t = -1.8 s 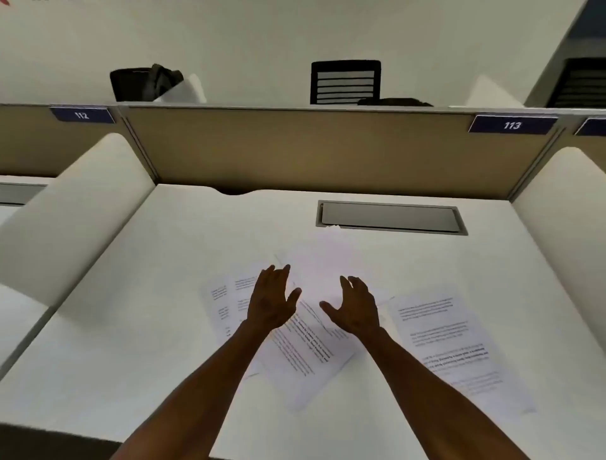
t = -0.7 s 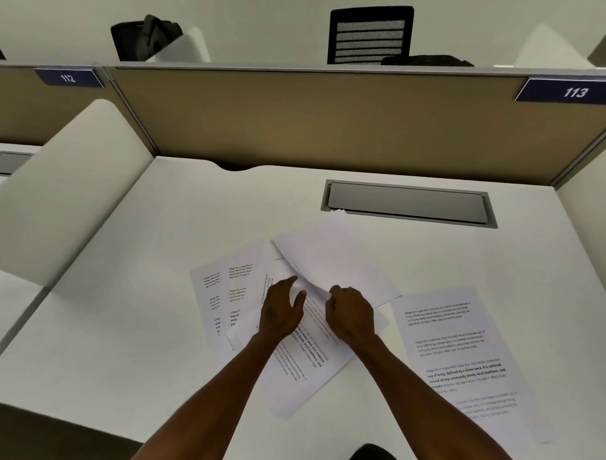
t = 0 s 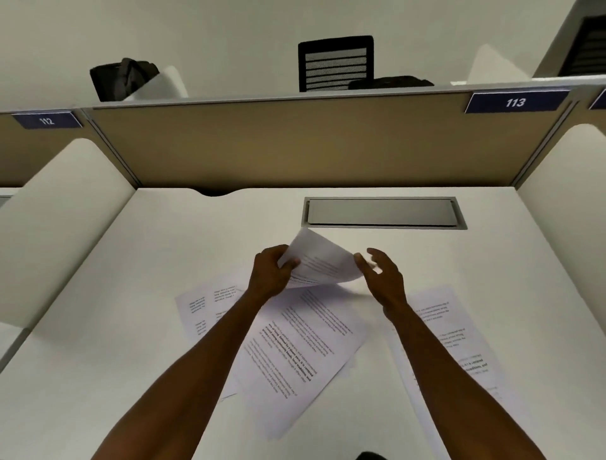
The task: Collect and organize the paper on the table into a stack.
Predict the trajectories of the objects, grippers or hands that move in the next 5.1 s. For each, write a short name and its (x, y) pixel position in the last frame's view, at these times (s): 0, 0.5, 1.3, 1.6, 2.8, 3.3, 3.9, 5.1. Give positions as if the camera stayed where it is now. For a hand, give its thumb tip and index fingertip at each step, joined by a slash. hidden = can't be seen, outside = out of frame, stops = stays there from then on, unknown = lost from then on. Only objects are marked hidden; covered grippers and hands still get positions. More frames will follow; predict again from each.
printed paper sheet: (320, 261) (304, 255) (263, 262) (271, 294) (344, 334) (330, 362) (318, 359) (363, 377)
printed paper sheet: (295, 351) (295, 351) (295, 351) (295, 351) (279, 362) (280, 328) (291, 306) hidden
printed paper sheet: hidden hidden hidden hidden hidden hidden (278, 305) (294, 330)
left hand: (298, 258)/(295, 255) (284, 238)/(290, 238) (238, 267)/(244, 264) (258, 323)/(260, 321) (275, 345)/(257, 320) (281, 345)/(256, 314) (288, 336)/(270, 322) (295, 331)/(293, 320)
right hand: (357, 254)/(366, 249) (336, 279)/(345, 262) (314, 304)/(286, 336) (302, 306)/(304, 303) (386, 320)/(387, 308) (376, 350)/(378, 338) (364, 352)/(366, 341) (404, 368)/(415, 343)

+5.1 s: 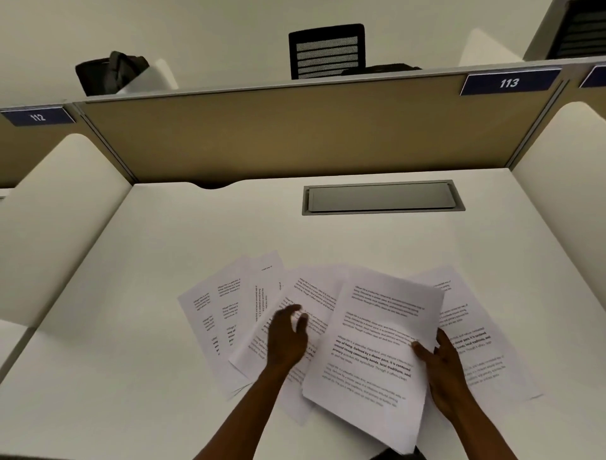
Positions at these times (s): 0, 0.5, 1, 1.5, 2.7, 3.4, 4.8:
printed paper sheet: (374, 353) (339, 359) (319, 347) (319, 340) (311, 315) hidden hidden
printed paper sheet: (303, 313) (290, 314) (279, 326) hidden hidden hidden hidden
printed paper sheet: (473, 337) (473, 337) (473, 337) (473, 337) (380, 348) hidden hidden
stack of printed papers: hidden hidden hidden hidden hidden (349, 350) (372, 340)
left hand: (304, 313)/(301, 303) (285, 322)/(261, 297) (290, 316)/(276, 305) (294, 323)/(296, 309) (318, 331)/(315, 325) (334, 341)/(302, 311) (330, 335)/(316, 315)
right hand: (411, 344)/(421, 319) (374, 345)/(383, 323) (354, 331)/(362, 314) (362, 322)/(370, 311) (325, 336)/(328, 327) (352, 334)/(377, 313) (399, 322)/(399, 310)

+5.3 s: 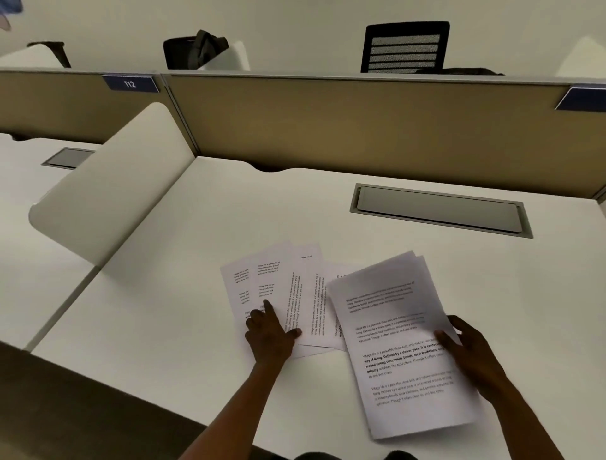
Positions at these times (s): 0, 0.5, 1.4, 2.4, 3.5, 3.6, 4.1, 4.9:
printed paper sheet: (311, 305) (293, 302) hidden hidden hidden hidden hidden hidden
printed paper sheet: (268, 285) (267, 282) (282, 275) (296, 307) hidden hidden hidden hidden
printed paper sheet: (238, 292) (238, 292) (238, 292) (264, 281) (290, 298) (290, 298) (290, 298) (295, 295)
stack of printed papers: (400, 346) (378, 327) (361, 328) (372, 329) (360, 329) (360, 327) (358, 337) (357, 340)
left hand: (299, 328)/(262, 301) (295, 328)/(266, 301) (287, 283)/(302, 281) (296, 328)/(260, 294) (342, 323)/(331, 294) (345, 326)/(336, 296) (329, 321)/(320, 312) (308, 326)/(274, 299)
right hand: (434, 330)/(434, 318) (403, 301)/(401, 287) (396, 303)/(392, 292) (402, 325)/(402, 304) (388, 326)/(390, 311) (387, 325)/(389, 309) (387, 341)/(388, 325) (388, 343)/(399, 320)

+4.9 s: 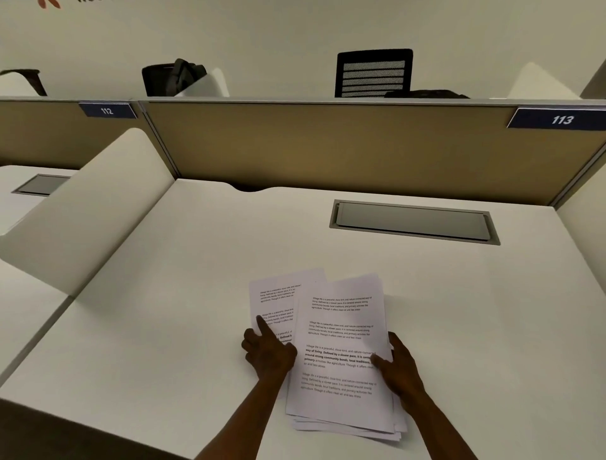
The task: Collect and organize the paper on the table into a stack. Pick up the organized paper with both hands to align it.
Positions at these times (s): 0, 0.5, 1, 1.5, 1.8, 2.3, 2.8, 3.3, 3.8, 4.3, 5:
printed paper sheet: (276, 313) (283, 305) (303, 306) (325, 307) hidden hidden hidden hidden hidden hidden hidden
stack of printed papers: (341, 355) (342, 353) (334, 347) (293, 342) (332, 345) (325, 342) (328, 346) (331, 325) (341, 348) (340, 344) (342, 273)
left hand: (292, 344)/(257, 319) (296, 338)/(265, 314) (300, 344)/(278, 316) (305, 360)/(295, 344) (307, 348)/(279, 319) (300, 349)/(277, 320) (304, 348)/(277, 319) (306, 312)/(294, 302) (317, 333)/(303, 321) (318, 329)/(290, 312) (308, 271)/(303, 264)
right hand: (371, 356)/(381, 332) (371, 352)/(378, 327) (371, 345)/(372, 320) (346, 367)/(332, 348) (366, 337)/(365, 315) (347, 327)/(354, 312) (356, 330)/(356, 312) (361, 323)/(365, 300) (367, 333)/(371, 320) (368, 326)/(376, 320) (378, 287)/(376, 272)

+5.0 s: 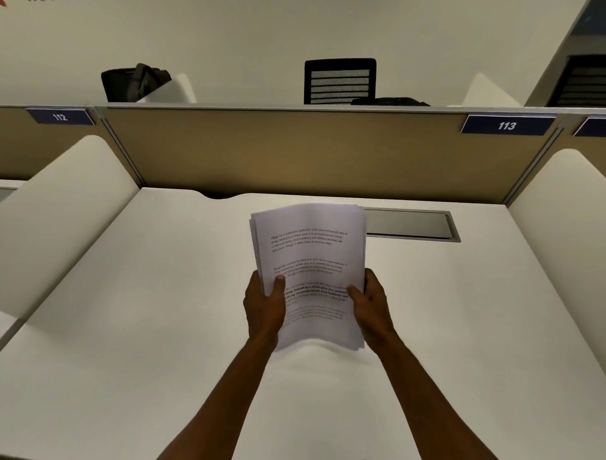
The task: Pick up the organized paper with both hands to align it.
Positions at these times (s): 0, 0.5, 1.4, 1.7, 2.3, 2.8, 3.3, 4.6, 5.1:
stack of printed papers: (312, 277) (316, 291) (315, 291) (313, 292) (310, 298) (301, 298) (308, 305) (305, 316) (308, 309)
left hand: (278, 277)/(273, 269) (289, 289)/(280, 277) (286, 300)/(282, 288) (285, 304)/(281, 291) (277, 265)/(249, 229) (278, 276)/(272, 281) (263, 284)/(262, 280) (263, 314)/(260, 299) (266, 312)/(259, 302)
right hand: (348, 288)/(345, 273) (336, 303)/(344, 289) (341, 310)/(346, 295) (341, 313)/(346, 295) (352, 300)/(348, 295) (347, 294)/(342, 290) (358, 326)/(353, 296) (346, 323)/(350, 309) (350, 317)/(352, 306)

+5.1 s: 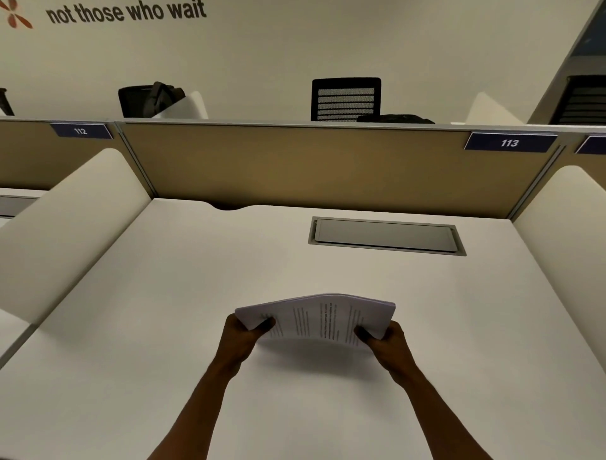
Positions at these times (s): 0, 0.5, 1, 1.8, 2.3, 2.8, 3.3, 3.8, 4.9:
stack of printed papers: (315, 320) (316, 319) (322, 314) (315, 294) (318, 296) (318, 307) (319, 305) (321, 308) (311, 295)
left hand: (273, 321)/(267, 311) (272, 326)/(269, 316) (261, 297)/(236, 273) (283, 273)/(288, 279) (283, 285)/(290, 286) (286, 305)/(291, 297) (288, 309)/(291, 300) (283, 313)/(288, 300) (276, 265)/(277, 269)
right hand: (356, 328)/(359, 317) (358, 330)/(360, 319) (370, 314)/(370, 318) (390, 260)/(386, 245) (343, 294)/(342, 282) (340, 312)/(340, 300) (340, 314)/(340, 301) (345, 315)/(346, 308) (355, 294)/(356, 277)

